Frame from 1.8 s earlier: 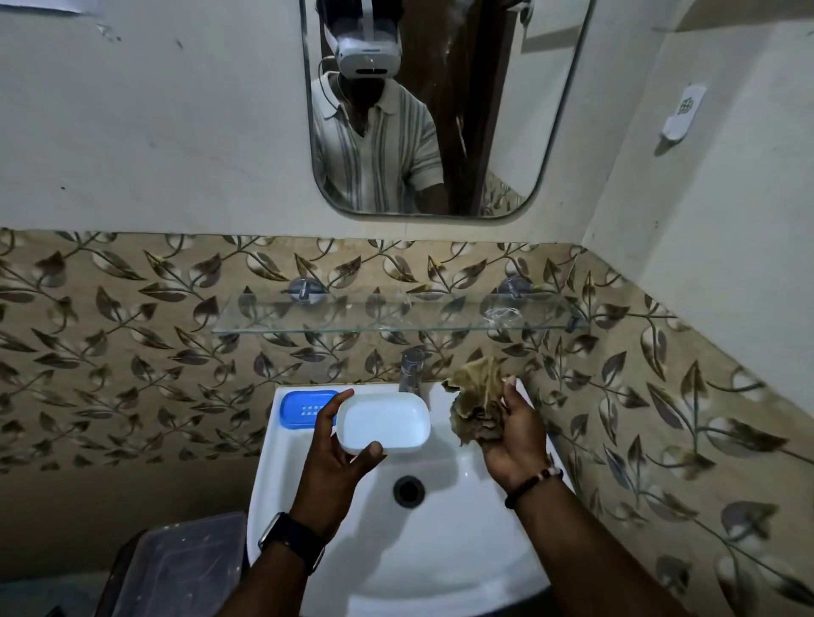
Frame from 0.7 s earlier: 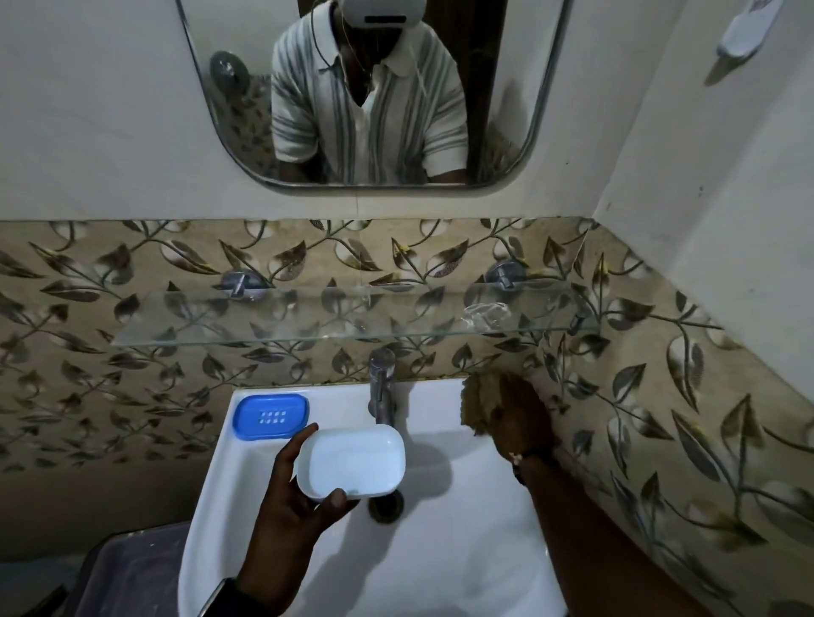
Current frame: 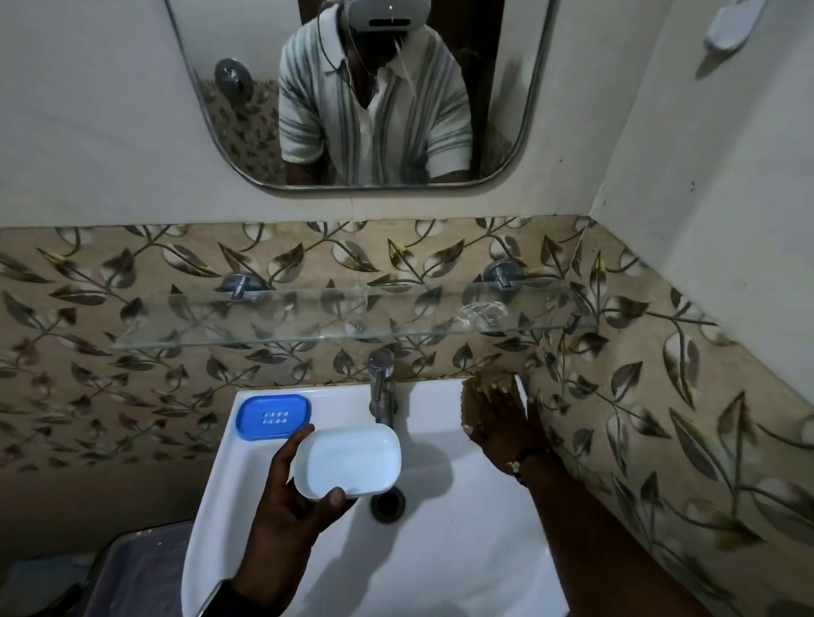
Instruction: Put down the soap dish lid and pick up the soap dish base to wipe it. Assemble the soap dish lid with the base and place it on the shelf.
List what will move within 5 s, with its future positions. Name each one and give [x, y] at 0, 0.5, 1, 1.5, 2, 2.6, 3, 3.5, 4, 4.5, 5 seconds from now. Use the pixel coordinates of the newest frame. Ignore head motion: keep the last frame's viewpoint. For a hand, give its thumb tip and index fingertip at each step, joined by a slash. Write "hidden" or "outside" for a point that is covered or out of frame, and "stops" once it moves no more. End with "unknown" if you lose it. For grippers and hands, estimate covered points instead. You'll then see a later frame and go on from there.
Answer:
white soap dish lid: [347, 461] [335, 469] [264, 498] [189, 531] [195, 524] [209, 507] [211, 480] [227, 465] [246, 448] [267, 428] [308, 420]
blue slotted soap dish base: [273, 416] [273, 416] [273, 416] [273, 416] [273, 416] [251, 418] [259, 462] [277, 474] [282, 476] [264, 463] [301, 455]
left hand: [347, 500]/[310, 434] [322, 512]/[287, 444] [238, 547]/[208, 477] [165, 577]/[129, 517] [171, 564]/[139, 511] [187, 553]/[148, 496] [220, 524]/[179, 453] [249, 538]/[218, 452] [237, 525]/[218, 449] [224, 490]/[208, 417] [233, 458]/[224, 411]
right hand: [470, 423]/[478, 388] [447, 419]/[461, 382] [271, 429]/[264, 382] [260, 452]/[250, 405] [277, 441]/[262, 418] [260, 408]/[257, 398] [262, 432]/[250, 418] [268, 438]/[258, 433] [281, 441]/[268, 436] [259, 477]/[261, 412] [324, 444]/[311, 404]

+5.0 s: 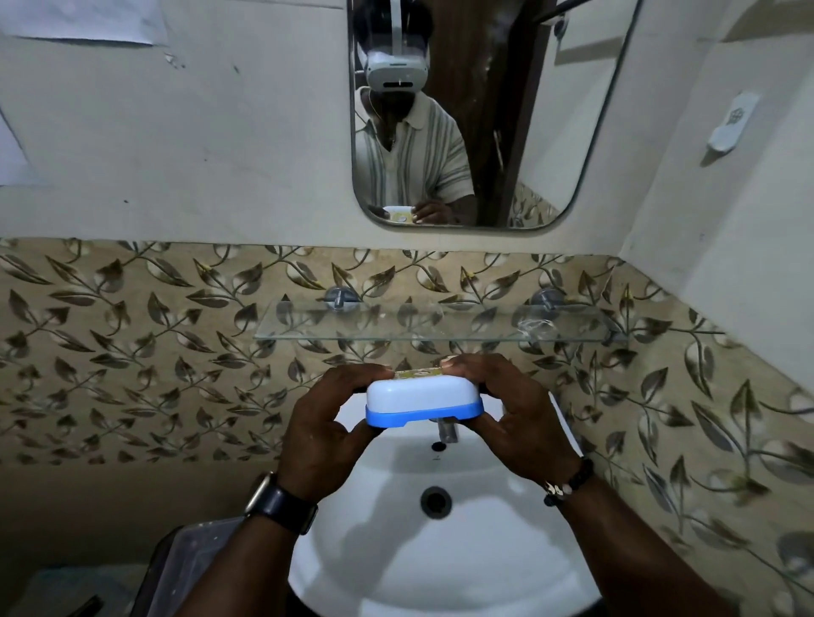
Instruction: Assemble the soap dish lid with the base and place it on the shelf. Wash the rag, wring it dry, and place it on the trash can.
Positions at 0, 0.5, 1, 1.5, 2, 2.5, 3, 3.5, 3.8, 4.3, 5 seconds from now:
white soap dish lid: [422, 392] [429, 372] [440, 298] [442, 303] [440, 306] [430, 305] stops
blue slotted soap dish base: [424, 415] [429, 399] [440, 324] [442, 325] [441, 328] [430, 326] stops
left hand: [386, 408]/[382, 373] [393, 388]/[392, 347] [424, 321]/[416, 283] [431, 318]/[422, 288] [430, 321]/[421, 288] [499, 322]/[486, 274] [572, 370]/[562, 319] [548, 449]/[546, 415] [548, 436]/[543, 406] [518, 433]/[528, 424] [536, 429]/[541, 421]
right hand: [455, 398]/[449, 368] [455, 398]/[457, 349] [456, 323]/[463, 287] [457, 321]/[462, 296] [457, 326]/[457, 296] [501, 315]/[511, 271] [578, 361]/[599, 318] [548, 444]/[570, 402] [546, 435]/[562, 402] [549, 451]/[540, 422] [572, 442]/[562, 426]

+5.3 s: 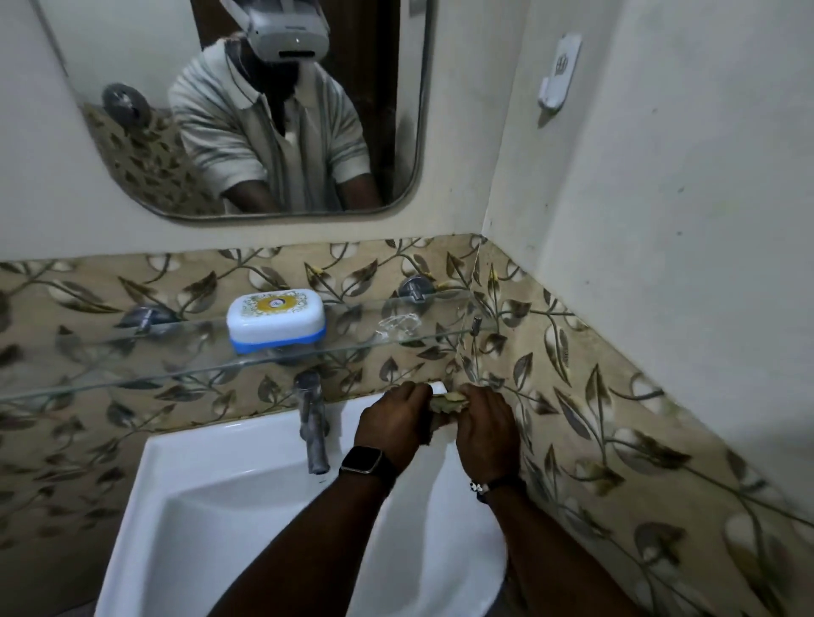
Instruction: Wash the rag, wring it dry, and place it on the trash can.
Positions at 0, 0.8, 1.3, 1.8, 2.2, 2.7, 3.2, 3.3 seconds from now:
olive-green rag: [444, 406] [151, 267] outside outside outside outside outside outside
left hand: [430, 423]/[426, 399] outside/[7, 272] outside outside outside outside outside outside
right hand: [468, 411]/[459, 392] [156, 256]/[128, 199] outside outside outside outside outside outside

